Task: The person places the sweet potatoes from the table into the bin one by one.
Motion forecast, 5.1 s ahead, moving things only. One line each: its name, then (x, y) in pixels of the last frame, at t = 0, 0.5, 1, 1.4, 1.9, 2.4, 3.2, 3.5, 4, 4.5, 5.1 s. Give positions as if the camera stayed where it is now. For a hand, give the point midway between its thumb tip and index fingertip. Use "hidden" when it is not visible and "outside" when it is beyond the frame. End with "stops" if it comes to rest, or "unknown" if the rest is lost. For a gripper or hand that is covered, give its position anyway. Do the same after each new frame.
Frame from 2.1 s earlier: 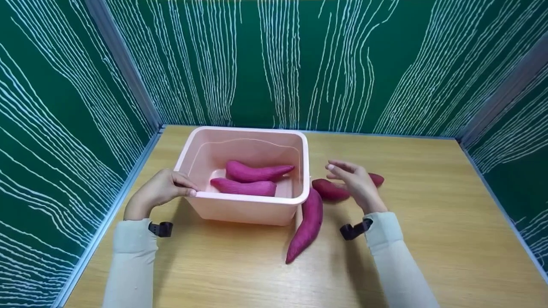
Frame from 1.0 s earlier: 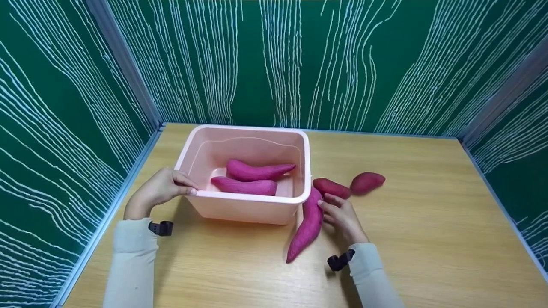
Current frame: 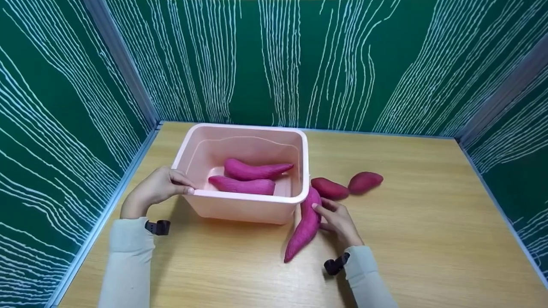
long magenta sweet potato: (307, 223) (307, 223) (307, 223) (306, 223) (307, 223) (308, 224) (311, 224) (314, 223) (320, 216) (327, 211) (330, 203)
right hand: (326, 199) (326, 200) (327, 200) (327, 200) (328, 200) (328, 201) (330, 201) (332, 200) (337, 194) (344, 188) (347, 179)

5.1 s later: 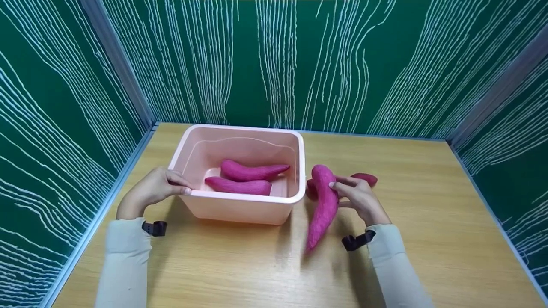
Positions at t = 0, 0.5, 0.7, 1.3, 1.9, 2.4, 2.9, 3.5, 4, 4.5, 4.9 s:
long magenta sweet potato: (326, 204) (328, 196) (329, 194) (328, 184) (322, 174) (313, 166) (297, 161) (280, 157) (270, 154) (267, 154) (267, 158)
right hand: (343, 180) (344, 172) (345, 169) (342, 157) (336, 147) (326, 139) (311, 134) (298, 129) (291, 128) (289, 131) (288, 134)

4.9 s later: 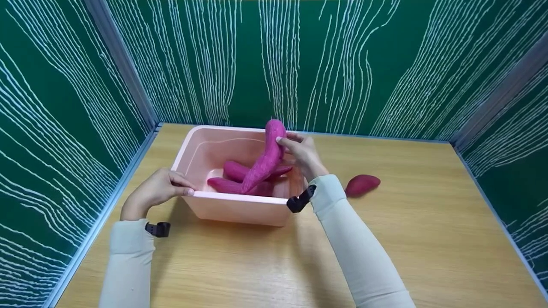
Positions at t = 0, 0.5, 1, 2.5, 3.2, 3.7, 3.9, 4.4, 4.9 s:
long magenta sweet potato: (269, 159) (284, 175) stops
right hand: (291, 135) (290, 138) (290, 139) (301, 133) (325, 135) (335, 145) (337, 149) (339, 164) (333, 173)

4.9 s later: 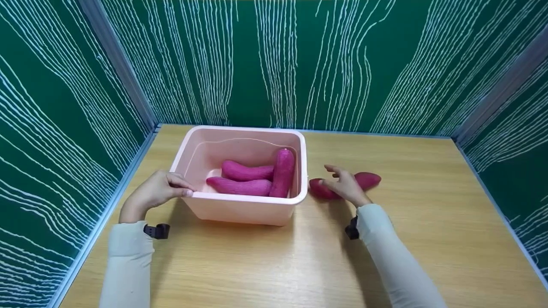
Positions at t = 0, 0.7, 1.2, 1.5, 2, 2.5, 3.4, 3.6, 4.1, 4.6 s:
right hand: (333, 171) (330, 182) (329, 183) (329, 184) (329, 183) (329, 182) (331, 176) (332, 176) (334, 174) (336, 173)

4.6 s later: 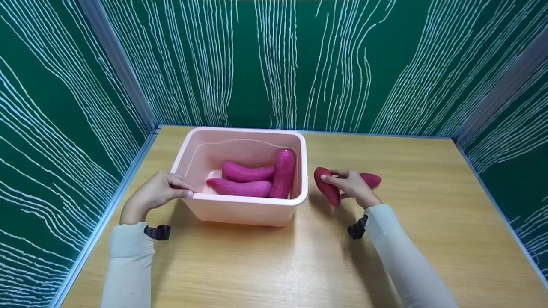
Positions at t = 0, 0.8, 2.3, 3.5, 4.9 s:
short dark red sweet potato: (327, 187) (327, 183) (327, 171) (320, 162) (303, 151)
right hand: (336, 174) (337, 171) (336, 158) (328, 149) (309, 138)

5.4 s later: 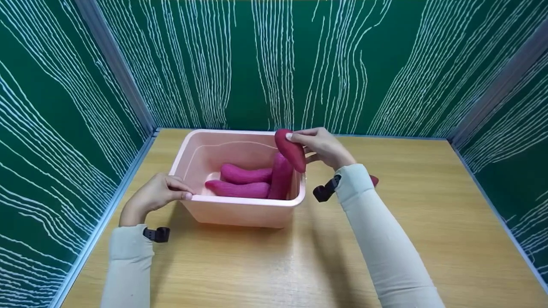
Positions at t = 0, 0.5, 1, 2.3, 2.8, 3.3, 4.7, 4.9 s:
short dark red sweet potato: (290, 151) (281, 149) (272, 149) (265, 150) (266, 149) (244, 188) hidden hidden
right hand: (297, 137) (288, 136) (278, 136) (270, 137) (271, 136) (275, 138) (284, 134) (288, 132)

